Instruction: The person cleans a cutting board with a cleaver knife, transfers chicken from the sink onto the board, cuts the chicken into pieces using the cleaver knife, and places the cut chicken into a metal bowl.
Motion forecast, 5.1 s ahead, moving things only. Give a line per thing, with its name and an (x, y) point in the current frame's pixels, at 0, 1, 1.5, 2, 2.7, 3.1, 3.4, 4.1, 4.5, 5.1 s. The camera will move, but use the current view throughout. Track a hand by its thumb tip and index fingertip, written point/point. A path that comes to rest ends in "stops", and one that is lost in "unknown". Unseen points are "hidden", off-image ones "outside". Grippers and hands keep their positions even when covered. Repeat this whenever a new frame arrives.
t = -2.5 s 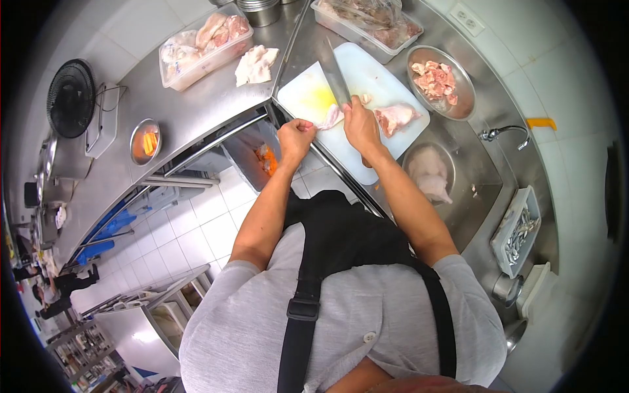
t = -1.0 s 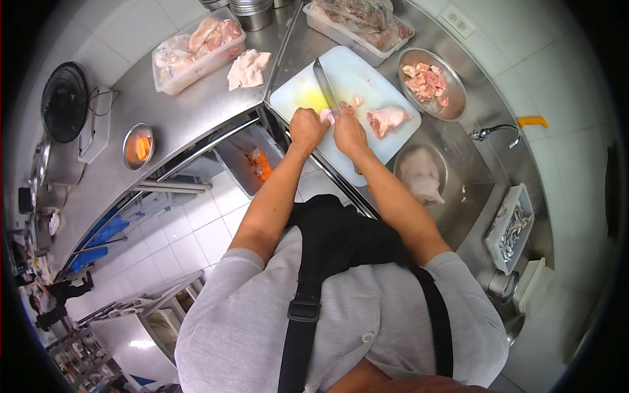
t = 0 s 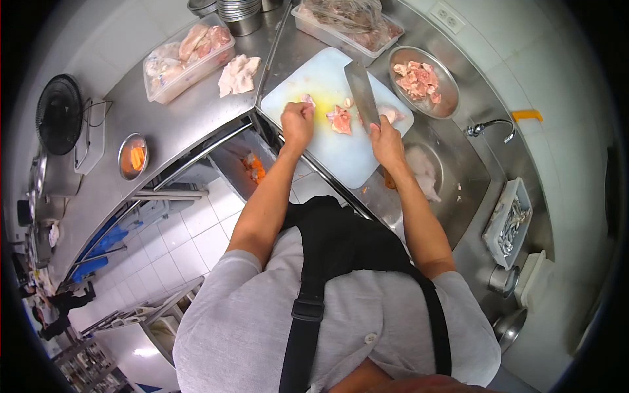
steel cleaver with wooden handle: (364, 100) (349, 74) (331, 95) (387, 141) (419, 178) (420, 183) (420, 175) (425, 183) (426, 175) (419, 173)
small raw chicken drumstick: (339, 120) (338, 117) (335, 123) (347, 112) (417, 69) hidden hidden hidden hidden hidden
raw chicken leg with thigh: (390, 115) (390, 115) (390, 115) (390, 115) (390, 115) (390, 115) (390, 115) (390, 115) (390, 115) (409, 108)
small chicken scrap: (348, 102) (348, 102) (348, 102) (348, 102) (348, 102) (348, 102) (348, 102) (268, 125) hidden hidden
left hand: (315, 111)/(311, 111) (325, 133)/(319, 127) (336, 128)/(331, 123) (343, 121)/(331, 94) (402, 59)/(391, 51) (325, 130)/(324, 126) (315, 116)/(313, 112) (272, 129)/(267, 125) (365, 119)/(355, 96) (373, 103)/(366, 86)
right hand: (371, 126)/(376, 118) (361, 106)/(365, 102) (345, 120)/(350, 108) (392, 166)/(390, 166) (414, 202)/(412, 203) (414, 203)/(410, 206) (413, 198)/(410, 201) (417, 204)/(413, 207) (419, 197)/(416, 201) (415, 197)/(412, 200)

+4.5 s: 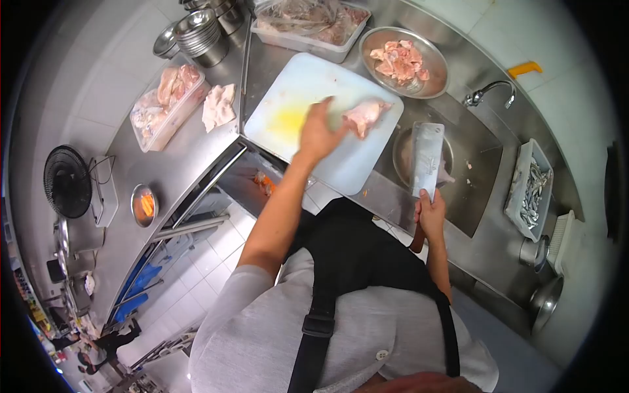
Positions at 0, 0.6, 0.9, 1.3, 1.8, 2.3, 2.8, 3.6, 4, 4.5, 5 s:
steel cleaver with wooden handle: (426, 165) (417, 164) (411, 156) (391, 146) (388, 104) (376, 88) (375, 89) (374, 87) (375, 89) (371, 88) (362, 91)
raw chicken leg with thigh: (365, 116) (360, 107) (363, 115) (362, 119) (363, 100) (355, 101) (359, 98) (370, 97) (373, 102) (369, 101) (361, 102)
left hand: (343, 123)/(328, 102) (352, 102)/(342, 85) (344, 113)/(349, 93) (340, 117)/(342, 109) (353, 109)/(340, 96) (354, 104)/(342, 90) (354, 104)/(345, 91) (360, 104)/(352, 90) (361, 106)/(356, 88) (358, 111)/(355, 90) (343, 121)/(349, 110)
right hand: (422, 191)/(420, 195) (417, 191)/(416, 195) (413, 185)/(412, 189) (399, 176)/(400, 177) (398, 126)/(400, 124) (388, 114)/(391, 110) (383, 110)/(390, 108) (388, 112)/(387, 109) (387, 113)/(387, 111) (382, 113)/(383, 110) (375, 115)/(377, 112)

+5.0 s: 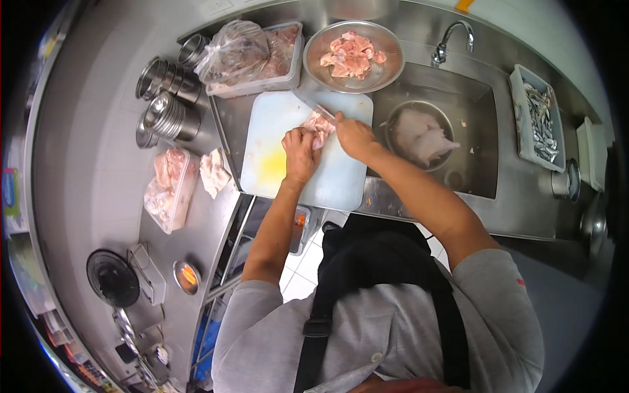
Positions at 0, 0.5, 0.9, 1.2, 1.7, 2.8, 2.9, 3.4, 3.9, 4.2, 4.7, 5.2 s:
steel cleaver with wooden handle: (320, 110) (319, 129) (316, 133) (309, 133) (298, 114) (301, 123) (301, 121) (298, 127) (300, 127) (298, 128) (292, 127) (274, 106)
raw chicken leg with thigh: (318, 127) (311, 135) (315, 131) (316, 126) (320, 119) (324, 120) (324, 121) (321, 126) (319, 126) (319, 127) (317, 131) (312, 137)
left hand: (317, 147)/(316, 134) (302, 157)/(300, 146) (306, 154)/(301, 140) (306, 151)/(299, 135) (310, 139)/(303, 128) (311, 151)/(306, 145) (312, 152)/(307, 146) (309, 160)/(303, 151) (315, 161)/(299, 147) (314, 161)/(302, 150) (305, 171)/(302, 166) (297, 174)/(300, 163)
right hand: (343, 128)/(344, 123) (350, 142)/(355, 137) (345, 150)/(350, 146) (344, 148)/(345, 145) (327, 128)/(325, 124) (333, 133)/(325, 123) (331, 132)/(324, 124) (329, 137)/(318, 120) (332, 137)/(321, 120) (331, 138)/(320, 115) (329, 139)/(319, 134) (308, 126)/(311, 116)

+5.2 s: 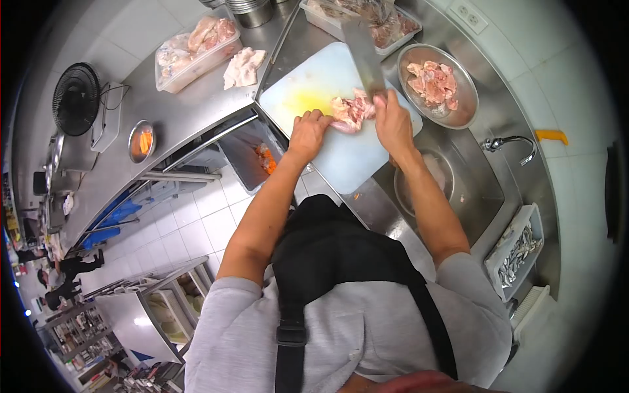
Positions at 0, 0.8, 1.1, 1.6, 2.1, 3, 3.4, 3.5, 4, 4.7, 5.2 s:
steel cleaver with wooden handle: (366, 61) (369, 118) (352, 95) (326, 106) (325, 93) (335, 79) (309, 86) (308, 82) (305, 90) (314, 89) (291, 94)
raw chicken leg with thigh: (353, 110) (370, 106) stops
pale raw chicken drumstick: hidden (312, 106) (311, 109) (311, 109) (308, 111) (309, 113) (306, 116) (307, 116) (305, 114) (306, 114) (302, 118)
left hand: (323, 127)/(333, 121) (300, 112)/(308, 120) (304, 125)/(295, 128) (311, 123)/(295, 111) (316, 132)/(310, 130) (316, 139)/(309, 135) (308, 140)/(308, 135) (303, 140)/(303, 137) (303, 131)/(296, 128) (303, 135)/(296, 132) (292, 137)/(290, 134)
right hand: (378, 99)/(384, 95) (385, 144)/(390, 139) (365, 125)/(370, 120) (341, 137)/(348, 129) (331, 122)/(338, 118) (342, 110)/(348, 105) (319, 115)/(327, 112) (318, 110)/(326, 106) (314, 119)/(322, 114) (325, 119)/(332, 114) (309, 112)/(317, 106)

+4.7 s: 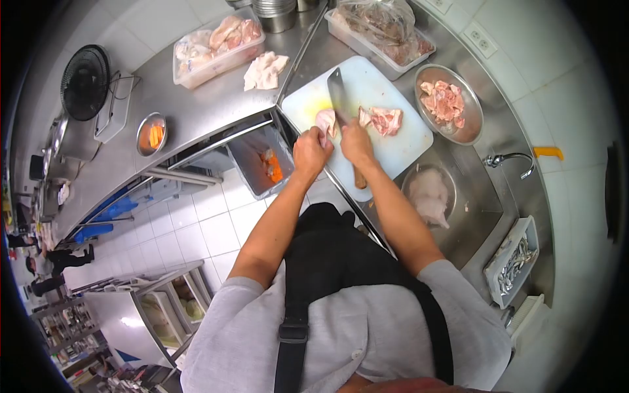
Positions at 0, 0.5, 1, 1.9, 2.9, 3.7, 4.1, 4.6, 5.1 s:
steel cleaver with wooden handle: (339, 99) (319, 101) (333, 70) (345, 55) (392, 115) (376, 139) (459, 179) (442, 197) (416, 158)
raw chicken leg with thigh: (386, 121) (386, 121) (386, 121) (386, 121) (386, 121) (386, 121) (386, 121) (386, 121) (369, 119)
pale raw chicken drumstick: (326, 123) (322, 126) (330, 121) (339, 114) (339, 114) (370, 107) hidden hidden hidden
left hand: (327, 142)/(320, 138) (316, 143)/(313, 140) (313, 138)/(310, 132) (326, 145)/(323, 142) (314, 110)/(315, 103) (384, 116)/(377, 94) (373, 98)/(372, 90) (398, 106)/(399, 94) (367, 112)/(355, 112)
right hand: (348, 128)/(354, 124) (335, 120)/(342, 115) (343, 102)/(352, 97) (351, 78)/(359, 74) (394, 143)/(392, 145) (377, 160)/(377, 162) (449, 200)/(447, 200) (432, 219)/(431, 218) (413, 185)/(414, 184)

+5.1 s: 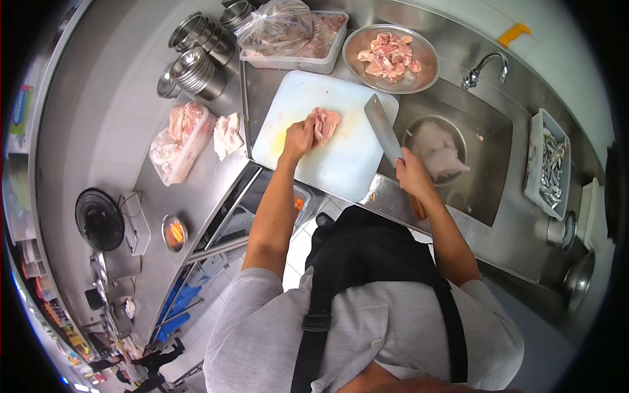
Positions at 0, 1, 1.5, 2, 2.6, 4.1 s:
steel cleaver with wooden handle: (385, 133) (345, 115) (315, 131) (313, 125) (303, 138) (389, 160)
raw chicken leg with thigh: (324, 125) (328, 123) (319, 135) (323, 135) (332, 133) (338, 137)
left hand: (318, 121)/(312, 126) (321, 122)/(315, 118) (319, 154)/(314, 156) (311, 156)/(305, 158) (293, 159)/(290, 161) (332, 139)/(333, 126)
right hand: (397, 160)/(399, 158) (364, 139)/(369, 135) (337, 155)/(341, 146) (339, 148)/(341, 136) (326, 155)/(331, 148) (401, 189)/(402, 188)

